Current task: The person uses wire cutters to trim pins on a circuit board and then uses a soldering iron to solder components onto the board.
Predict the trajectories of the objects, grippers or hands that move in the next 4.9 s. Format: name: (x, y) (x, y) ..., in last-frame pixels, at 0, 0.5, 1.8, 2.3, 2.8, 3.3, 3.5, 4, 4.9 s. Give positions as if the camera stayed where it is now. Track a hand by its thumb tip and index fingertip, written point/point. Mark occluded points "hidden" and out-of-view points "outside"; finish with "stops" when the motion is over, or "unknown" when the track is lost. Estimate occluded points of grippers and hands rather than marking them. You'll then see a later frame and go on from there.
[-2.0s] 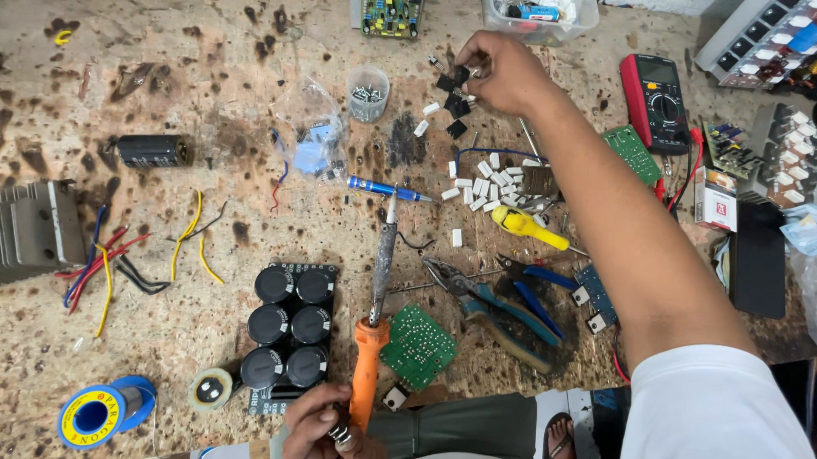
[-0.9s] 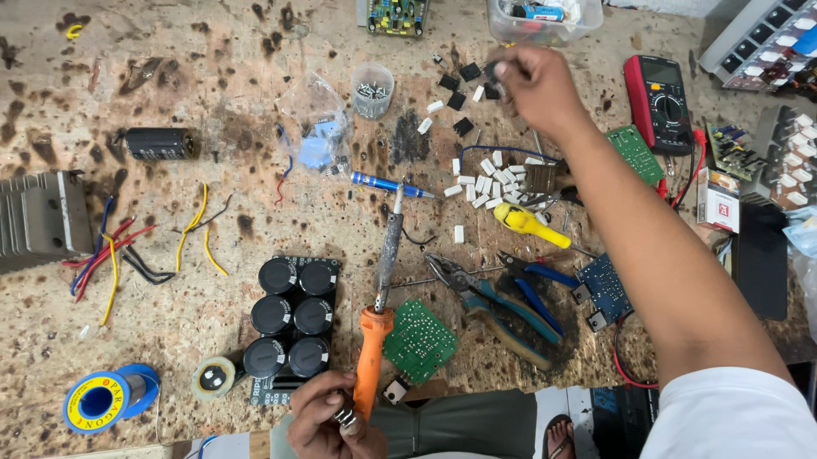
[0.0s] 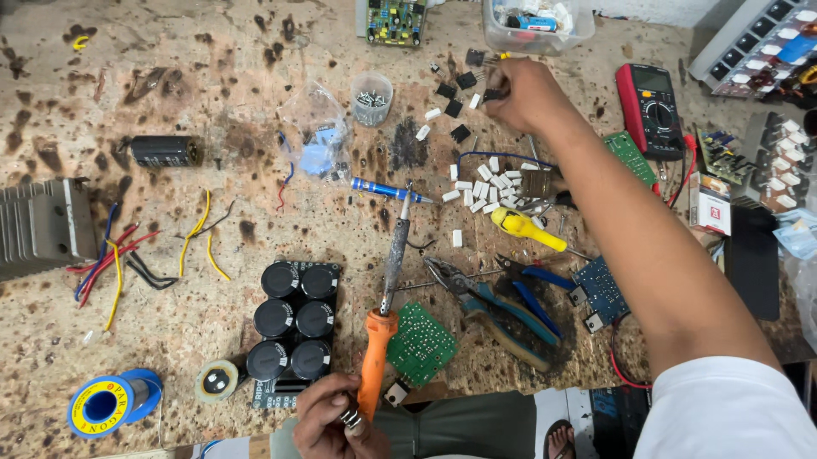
orange-handled soldering iron: (382, 317) (382, 314) (388, 316) (387, 321) (397, 319) (400, 319) stops
stack of transistors with silver pins: (350, 416) (350, 409) (355, 408) (355, 414) (367, 413) (369, 409) (369, 409) (370, 403) (366, 400)
bunch of black square transistors: (454, 108) (453, 91) (470, 131) (469, 138) (469, 138) (469, 138) (472, 138) (470, 131) (556, 89)
left hand: (350, 418)/(338, 405) (352, 416)/(338, 400) (355, 417)/(346, 396) (354, 424)/(345, 401) (365, 425)/(359, 404) (367, 420)/(359, 398) (368, 420)/(361, 398) (369, 410)/(360, 392) (364, 409)/(358, 392)
right hand: (483, 112)/(487, 93) (447, 118)/(434, 87) (458, 153)/(448, 126) (444, 77)/(441, 66) (397, 54)/(392, 43) (460, 120)/(447, 114) (466, 158)/(459, 129) (467, 156)/(457, 133) (552, 82)/(556, 78)

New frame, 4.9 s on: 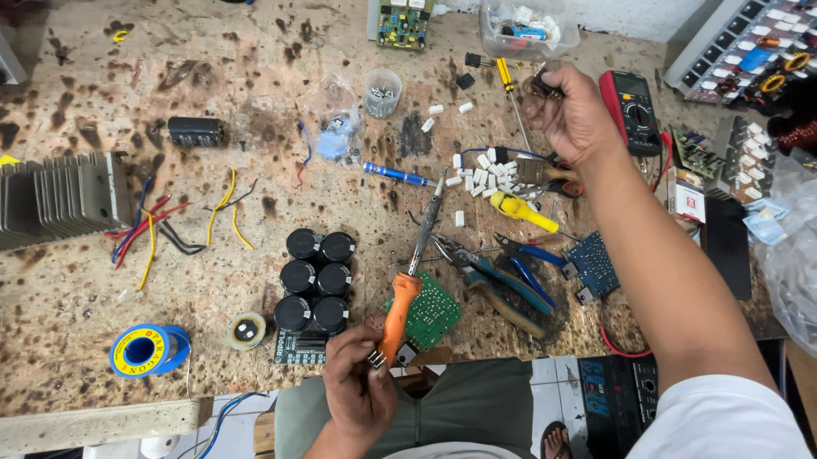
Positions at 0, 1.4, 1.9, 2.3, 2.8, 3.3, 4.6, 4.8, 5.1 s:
orange-handled soldering iron: (407, 280) (360, 344) (315, 373) (273, 397) (246, 418) (258, 427) (395, 407) (419, 389) (498, 397)
stack of transistors with silver pins: (377, 358) (320, 449) hidden hidden hidden hidden outside outside outside
bunch of black square transistors: (546, 85) (315, 195) stops
black power transistor: (472, 60) (472, 60) hidden hidden hidden (518, 103) (452, 320) stops
black power transistor: (465, 80) (465, 80) hidden hidden hidden (519, 107) (439, 319) stops
left hand: (375, 365)/(369, 352) (327, 453)/(303, 438) (326, 350)/(303, 352) (286, 369)/(271, 364) outside outside outside outside outside
right hand: (542, 78)/(546, 74) (310, 160)/(305, 153) (485, 95)/(456, 76) (482, 83)/(471, 66) (481, 90)/(481, 80) (527, 78)/(518, 75) (443, 340)/(448, 305) (500, 417)/(495, 394) outside/(460, 439)

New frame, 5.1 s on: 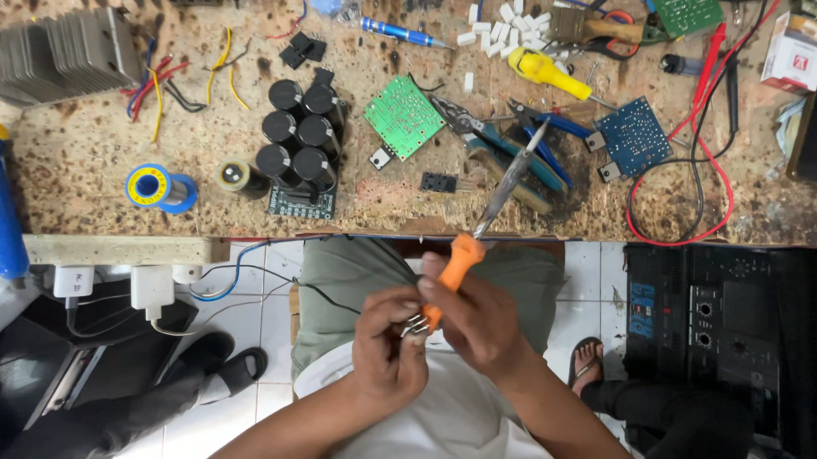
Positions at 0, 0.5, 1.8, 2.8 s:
orange-handled soldering iron: (470, 246) (558, 253) (467, 133) (521, 136)
stack of transistors with silver pins: (416, 325) (407, 210) (411, 197) hidden
black power transistor: (447, 184) (447, 184) (437, 183) (469, 171)
black power transistor: (430, 181) (430, 181) (428, 180) (450, 184)
left hand: (412, 336)/(407, 310) (419, 212)/(410, 194) (412, 198)/(401, 181) (444, 207)/(450, 194)
right hand: (442, 312)/(427, 282) (511, 302)/(529, 299) (439, 190)/(444, 171) (486, 190)/(491, 181)

